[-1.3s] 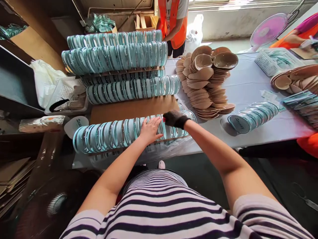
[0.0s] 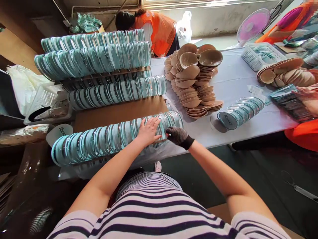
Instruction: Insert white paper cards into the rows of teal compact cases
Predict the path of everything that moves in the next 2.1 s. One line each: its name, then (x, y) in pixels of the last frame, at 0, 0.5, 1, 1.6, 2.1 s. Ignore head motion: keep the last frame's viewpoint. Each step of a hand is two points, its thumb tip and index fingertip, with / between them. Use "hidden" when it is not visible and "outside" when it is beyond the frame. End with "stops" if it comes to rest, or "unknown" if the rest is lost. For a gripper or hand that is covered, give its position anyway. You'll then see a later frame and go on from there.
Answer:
left hand: (161, 134)/(160, 120) (166, 134)/(166, 119) (173, 134)/(173, 120) stops
right hand: (167, 133)/(165, 133) (175, 126)/(172, 125) unknown

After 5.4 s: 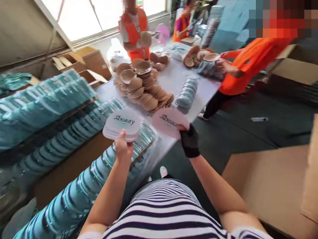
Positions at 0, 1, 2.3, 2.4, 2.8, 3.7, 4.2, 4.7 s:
stack of white paper cards: (122, 125) (131, 118) (126, 126) (124, 123) (123, 123) (124, 126) (111, 131) (112, 132)
white paper card: (170, 123) (148, 130) hidden hidden hidden hidden hidden hidden
white paper card: hidden hidden (140, 120) (152, 125) (141, 140) hidden hidden hidden
white paper card: hidden hidden hidden hidden hidden hidden (142, 142) (132, 151)
left hand: (120, 129)/(118, 125) (132, 121)/(130, 117) (131, 128)/(129, 124) (126, 127)/(124, 123) (122, 126)/(120, 122) (123, 130)/(120, 125) (111, 135)/(109, 131) (111, 135)/(109, 131)
right hand: (176, 130)/(175, 127) (152, 134)/(153, 134) (148, 126)/(147, 122) (155, 133)/(157, 131) (146, 146)/(148, 144) (136, 123)/(137, 116) (145, 144)/(148, 142) (134, 154)/(139, 150)

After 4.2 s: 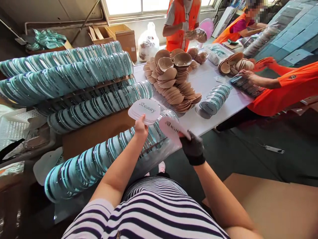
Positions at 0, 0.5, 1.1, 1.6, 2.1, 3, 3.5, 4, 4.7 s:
stack of white paper cards: (144, 112) (144, 113) (149, 112) hidden hidden (128, 121) stops
white paper card: (173, 130) (157, 136) hidden hidden hidden hidden hidden hidden hidden
white paper card: hidden hidden hidden hidden (148, 121) (157, 150) (156, 148) (150, 141) hidden
right hand: (179, 133)/(178, 132) (160, 139)/(164, 137) (154, 139)/(151, 138) (151, 139)/(151, 137) (156, 125)/(155, 118) (163, 152)/(162, 148) (164, 149)/(162, 145) (153, 144)/(156, 142) (146, 142)/(145, 142)

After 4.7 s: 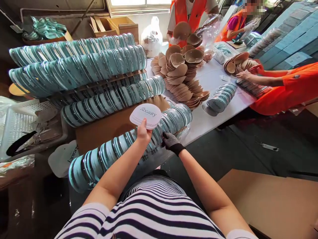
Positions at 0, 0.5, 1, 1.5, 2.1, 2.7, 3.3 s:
stack of white paper cards: (146, 116) (146, 116) (147, 117) (146, 119) (133, 117) (134, 119) (136, 118)
white paper card: hidden hidden hidden (152, 116) (167, 150) hidden hidden
left hand: (146, 119)/(143, 114) (146, 119)/(143, 115) (148, 120)/(144, 116) (149, 122)/(146, 117) (135, 120)/(132, 116) (136, 122)/(133, 118) (138, 122)/(136, 118)
right hand: (162, 136)/(160, 137) (159, 133)/(162, 138) (156, 138)/(163, 142) (166, 116)/(164, 112) (175, 152)/(174, 150) (157, 143)/(157, 143) (157, 125)/(156, 123)

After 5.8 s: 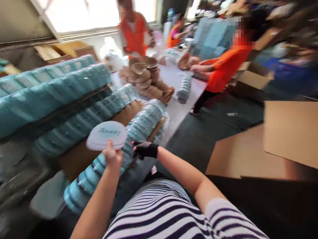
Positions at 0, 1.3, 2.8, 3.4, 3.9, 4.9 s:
stack of white paper cards: (107, 136) (97, 139) (96, 143) (95, 143) (95, 144) (97, 154)
white paper card: hidden (136, 132) (126, 154) hidden hidden hidden
left hand: (116, 134)/(117, 132) (100, 142)/(95, 139) (96, 146)/(93, 141) (97, 146)/(93, 142) (98, 147)/(93, 144) (103, 152)/(101, 149)
right hand: (133, 143)/(132, 147) (140, 139)/(143, 135) (133, 158)/(133, 158) (124, 155)/(125, 158) (119, 161)/(124, 163) (113, 149)/(114, 142)

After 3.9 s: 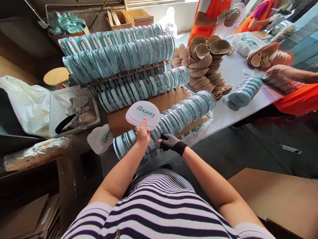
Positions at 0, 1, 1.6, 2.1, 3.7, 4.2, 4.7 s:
stack of white paper cards: (143, 116) (145, 125) (130, 117) (130, 119) hidden hidden (116, 124)
white paper card: hidden (154, 119) (151, 138) hidden hidden hidden hidden
left hand: (145, 119)/(141, 114) (151, 125)/(149, 121) (132, 120)/(129, 115) (131, 122)/(128, 117) unknown
right hand: (157, 139)/(159, 143) (161, 127)/(161, 120) (156, 146)/(157, 145) (154, 144)/(152, 143) unknown

